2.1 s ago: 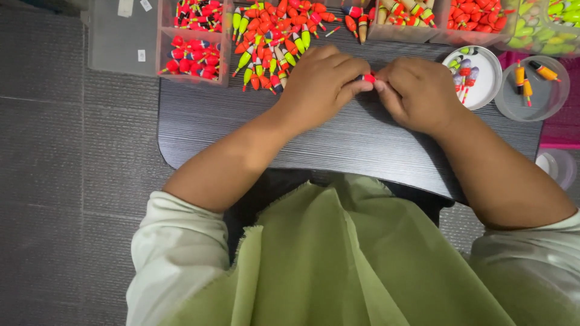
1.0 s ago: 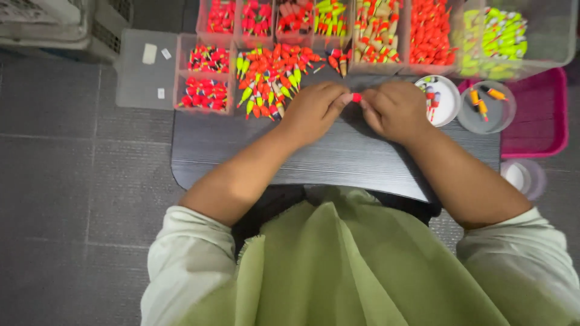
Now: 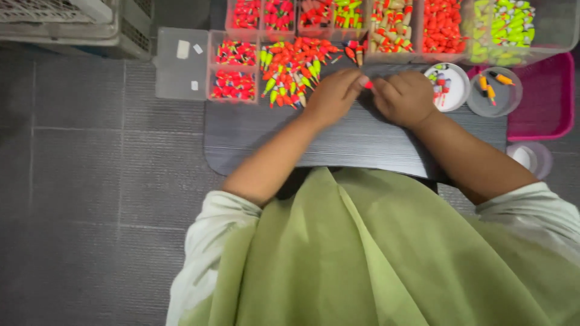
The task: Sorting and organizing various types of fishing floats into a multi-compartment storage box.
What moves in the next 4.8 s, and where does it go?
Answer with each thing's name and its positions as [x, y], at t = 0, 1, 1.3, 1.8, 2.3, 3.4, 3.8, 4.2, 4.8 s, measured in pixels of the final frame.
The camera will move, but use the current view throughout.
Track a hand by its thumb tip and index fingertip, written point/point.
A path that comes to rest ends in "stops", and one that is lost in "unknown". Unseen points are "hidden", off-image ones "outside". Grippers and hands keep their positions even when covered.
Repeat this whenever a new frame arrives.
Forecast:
red float with navy band: [368, 84] [318, 37] [327, 65] [358, 71] [361, 72] hidden hidden hidden hidden
left hand: [367, 80]/[364, 84] [321, 34]/[318, 40] [327, 59]/[327, 63] [356, 77]/[360, 66] [359, 77]/[364, 68] [356, 176]/[347, 178] [359, 186]/[354, 180] [359, 201]/[359, 190] [325, 198]/[334, 179]
right hand: [374, 89]/[378, 84] [325, 41]/[332, 44] [334, 71]/[338, 66] [364, 73]/[367, 70] [366, 82]/[369, 69] [368, 76]/[370, 66] [369, 74]/[371, 64] [367, 76]/[370, 67] [280, 94]/[295, 83]

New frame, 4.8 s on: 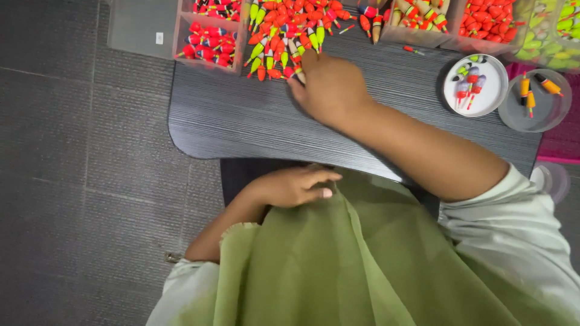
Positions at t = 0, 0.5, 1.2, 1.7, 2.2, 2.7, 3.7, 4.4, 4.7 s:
wooden float with red top: [300, 74] [342, 94] [344, 87] [344, 86] [345, 83] [345, 84] hidden hidden hidden
red float with blue band: [288, 72] [288, 72] [288, 72] [288, 72] [288, 72] [288, 72] [334, 86] [344, 85] [344, 89]
left hand: [329, 195]/[339, 177] [334, 89]/[333, 95] [336, 93]/[337, 91] [340, 90]/[338, 90] [334, 88]/[335, 89] [334, 86]/[335, 89] [346, 90]/[341, 84] [339, 88]/[338, 88] [340, 89]/[341, 88]
right hand: [292, 83]/[309, 72] [343, 97]/[353, 94] [355, 91]/[354, 86] [357, 81]/[354, 84] [352, 89]/[352, 76] [352, 89]/[352, 81] [351, 96]/[349, 85] [352, 90]/[354, 79] [350, 92]/[353, 84]

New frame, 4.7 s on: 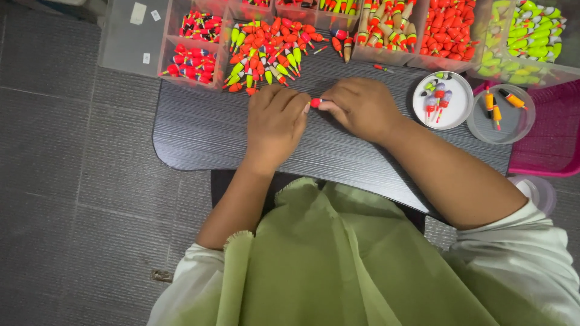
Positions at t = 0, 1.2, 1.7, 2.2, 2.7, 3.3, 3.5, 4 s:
red float with blue band: [316, 103] [315, 101] [316, 100] [204, 76] hidden hidden hidden hidden
orange oval float: [251, 91] [251, 91] [251, 91] [251, 91] [255, 93] [315, 104] [314, 101] [317, 106]
left hand: [307, 101]/[308, 101] [302, 97]/[306, 100] [301, 96]/[305, 100] [214, 78]/[209, 74] [254, 95]/[252, 88] [319, 109]/[318, 100] [321, 109]/[315, 95] [322, 109]/[315, 101]
right hand: [316, 104]/[321, 97] [318, 106]/[320, 93] [319, 104]/[323, 94] [318, 104]/[318, 85] [317, 106]/[317, 86] [324, 104]/[325, 99] [328, 102]/[323, 98] [327, 102]/[327, 105]

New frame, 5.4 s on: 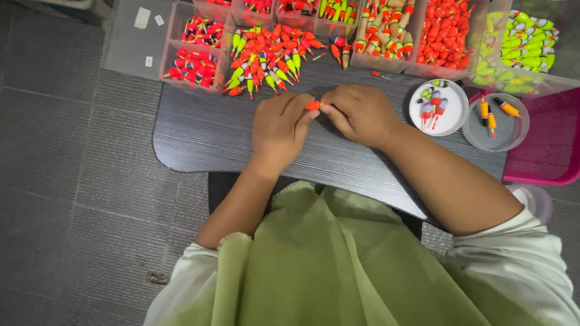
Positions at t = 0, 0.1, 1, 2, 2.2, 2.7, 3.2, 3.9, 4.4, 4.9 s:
neon yellow float: [250, 85] [250, 85] hidden [321, 107] [321, 110] [321, 108] [321, 110] [321, 112] [319, 112] [334, 98]
left hand: [318, 108]/[313, 101] [317, 110]/[312, 98] [255, 94]/[244, 92] [313, 111]/[314, 112] [314, 114]/[316, 115] [311, 115]/[312, 115] [311, 114]/[313, 114] [311, 115]/[312, 115] [307, 114]/[310, 113] [322, 97]/[325, 103]
right hand: [323, 106]/[321, 104] [323, 108]/[320, 103] [406, 37]/[424, 47] [326, 107]/[321, 99] [325, 110]/[323, 103] [323, 112]/[324, 100] [325, 111]/[326, 104] [321, 115]/[327, 106] [318, 114]/[321, 107] [331, 107]/[335, 95]

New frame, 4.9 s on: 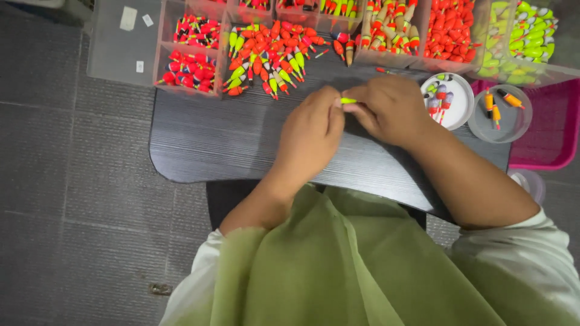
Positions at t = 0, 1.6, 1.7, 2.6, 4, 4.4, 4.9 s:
orange oval float: [339, 48] hidden hidden [362, 88] [361, 84] stops
left hand: [337, 101]/[339, 106] [329, 56]/[345, 39] [330, 53]/[343, 46] [363, 89]/[358, 82] [362, 84]/[361, 80] [362, 84]/[360, 77] [364, 87]/[362, 72]
right hand: [344, 109]/[346, 96] [575, 40]/[577, 13] outside/[561, 51] [376, 88]/[369, 87] [374, 87]/[372, 91] [374, 88]/[372, 88] [375, 84]/[376, 87]

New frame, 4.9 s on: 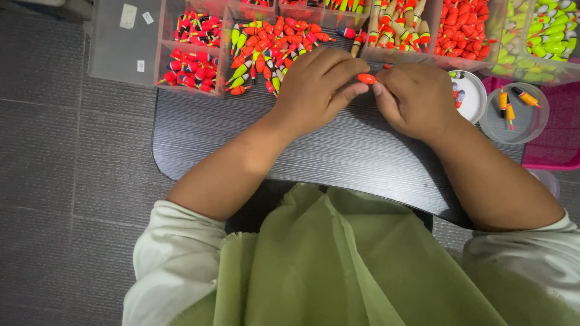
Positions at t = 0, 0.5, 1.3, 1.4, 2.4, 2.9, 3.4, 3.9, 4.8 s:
orange oval float: [366, 79] [364, 79] [468, 28] hidden hidden hidden hidden hidden hidden
orange float with thin stripe: hidden hidden hidden [307, 32] [368, 81] stops
left hand: [366, 88]/[364, 71] [363, 82]/[362, 74] [280, 44]/[274, 30] [309, 38]/[305, 23] [356, 80]/[355, 84] stops
right hand: [379, 82]/[380, 85] [376, 83]/[379, 85] [458, 19]/[463, 24] [435, 38]/[439, 29] [365, 86]/[374, 74] [360, 91]/[368, 73] [364, 84]/[372, 74] [363, 89]/[372, 79] [362, 86]/[374, 74]

